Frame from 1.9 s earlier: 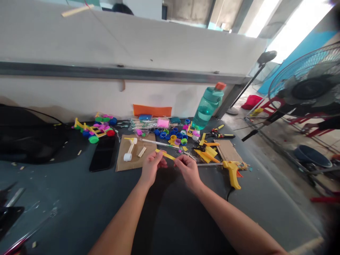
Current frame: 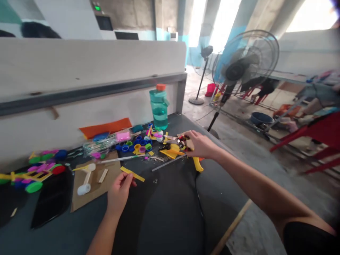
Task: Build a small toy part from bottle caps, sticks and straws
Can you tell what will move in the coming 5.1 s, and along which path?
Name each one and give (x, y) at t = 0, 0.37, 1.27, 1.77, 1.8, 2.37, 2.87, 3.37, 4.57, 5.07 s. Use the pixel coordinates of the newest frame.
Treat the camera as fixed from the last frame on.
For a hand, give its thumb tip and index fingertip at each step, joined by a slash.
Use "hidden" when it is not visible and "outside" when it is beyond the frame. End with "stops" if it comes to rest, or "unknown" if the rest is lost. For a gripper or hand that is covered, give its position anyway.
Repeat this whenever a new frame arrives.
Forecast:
flat yellow strip: (133, 174) (168, 168) (135, 168) (133, 169) stops
snips with black, yellow and red handles: (182, 143) (186, 156) (156, 179) (155, 183) stops
left hand: (134, 174)/(134, 179) (167, 167)/(167, 174) (135, 167)/(135, 173) (135, 171)/(138, 174) stops
right hand: (188, 152)/(184, 136) (183, 171)/(180, 159) (161, 194)/(157, 178) (161, 197)/(158, 180) (161, 197)/(158, 180) (162, 195)/(159, 179) (162, 195)/(160, 180) stops

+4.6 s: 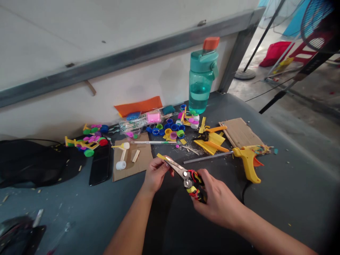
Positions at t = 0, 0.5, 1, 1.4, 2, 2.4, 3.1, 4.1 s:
flat yellow strip: (164, 159) (163, 159) (163, 159) (164, 159) (170, 169) (169, 168) (183, 169) (175, 156)
snips with black, yellow and red handles: (192, 185) (192, 185) (192, 183) (191, 183) (197, 177) (202, 171) (205, 171) (208, 165)
left hand: (170, 164)/(172, 165) (169, 165)/(171, 166) (170, 164)/(171, 166) (169, 164)/(172, 167) (170, 164)/(172, 169) (174, 164)/(174, 169) (183, 170)/(180, 174) (169, 157)/(176, 159)
right hand: (198, 198)/(195, 182) (198, 196)/(195, 181) (199, 196)/(196, 182) (198, 195)/(196, 181) (197, 192)/(196, 179) (208, 182)/(193, 170) (214, 184)/(194, 167) (219, 173)/(197, 163)

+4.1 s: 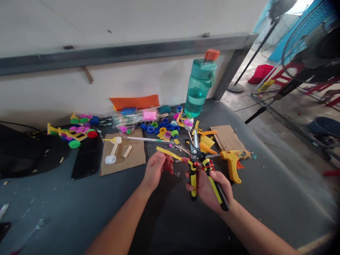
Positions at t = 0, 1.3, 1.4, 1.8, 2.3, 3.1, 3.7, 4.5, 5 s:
flat yellow strip: (169, 154) (161, 152) stops
snips with black, yellow and red handles: (199, 163) (184, 186) stops
left hand: (164, 154)/(169, 157) (164, 154)/(161, 162) (164, 155)/(161, 163) (165, 155)/(162, 163) (165, 154)/(162, 162) (165, 154)/(162, 162) (163, 154)/(161, 163) (164, 156)/(162, 165) (163, 157)/(163, 165)
right hand: (209, 171)/(189, 161) (183, 199)/(177, 187) (183, 199)/(177, 188) (183, 198)/(177, 189) (182, 198)/(178, 189) (179, 198)/(178, 188) (179, 198)/(177, 189) (179, 199)/(179, 187) (181, 199)/(181, 185)

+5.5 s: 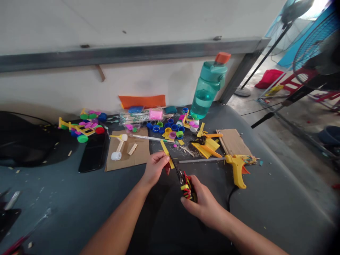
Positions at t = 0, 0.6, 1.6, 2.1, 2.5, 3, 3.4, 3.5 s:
flat yellow strip: (167, 154) (168, 155) (167, 155) (167, 152) (168, 153) (170, 157) (171, 166) (171, 167)
left hand: (170, 157)/(167, 166) (169, 158)/(168, 166) (167, 154)/(165, 162) (168, 154)/(167, 161) (169, 154)/(168, 161) (169, 155)/(168, 163) (170, 163)/(169, 170) (171, 164)/(170, 171)
right hand: (184, 199)/(184, 187) (185, 200)/(184, 185) (185, 200)/(185, 183) (186, 198)/(186, 182) (185, 197)/(186, 182) (185, 195)/(186, 183) (187, 196)/(186, 180) (187, 197)/(186, 180)

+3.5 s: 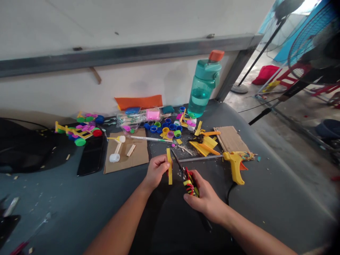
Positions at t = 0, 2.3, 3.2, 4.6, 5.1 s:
flat yellow strip: (169, 166) (216, 131) (144, 218) (173, 182) (178, 181)
snips with black, yellow and red handles: (189, 183) (214, 120) (218, 122) stops
wooden stick assembly with white caps: (117, 149) (117, 149) (117, 149) (159, 166) (172, 176)
left hand: (169, 164)/(168, 171) (217, 129)/(214, 133) (138, 210)/(140, 207) (150, 177)/(150, 168) (167, 186)/(167, 173)
right hand: (186, 195)/(184, 179) (224, 123)/(217, 116) (143, 220)/(149, 223) (182, 176)/(185, 170) (184, 172)/(187, 175)

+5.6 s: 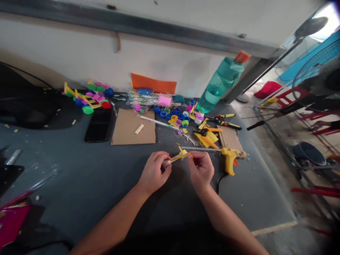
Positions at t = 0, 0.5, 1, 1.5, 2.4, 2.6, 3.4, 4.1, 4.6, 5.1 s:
flat yellow strip: (181, 157) (180, 158) (178, 159) (179, 156) (184, 163) (182, 163) (176, 164) (180, 167) (174, 161) (172, 156)
left hand: (170, 165)/(171, 161) (169, 161)/(170, 160) (171, 163)/(173, 159) (170, 163)/(171, 165) (167, 162)/(168, 156) (169, 166)/(170, 158) (169, 165)/(170, 167) (168, 163)/(168, 164) (168, 164)/(169, 164) (172, 167)/(170, 152)
right hand: (190, 157)/(192, 159) (186, 159)/(185, 157) (184, 163)/(182, 164) (184, 162)/(185, 160) (178, 162)/(178, 168) (177, 162)/(178, 168) (183, 168)/(179, 160) (183, 166)/(181, 168) (177, 163)/(174, 160) (177, 149)/(175, 153)

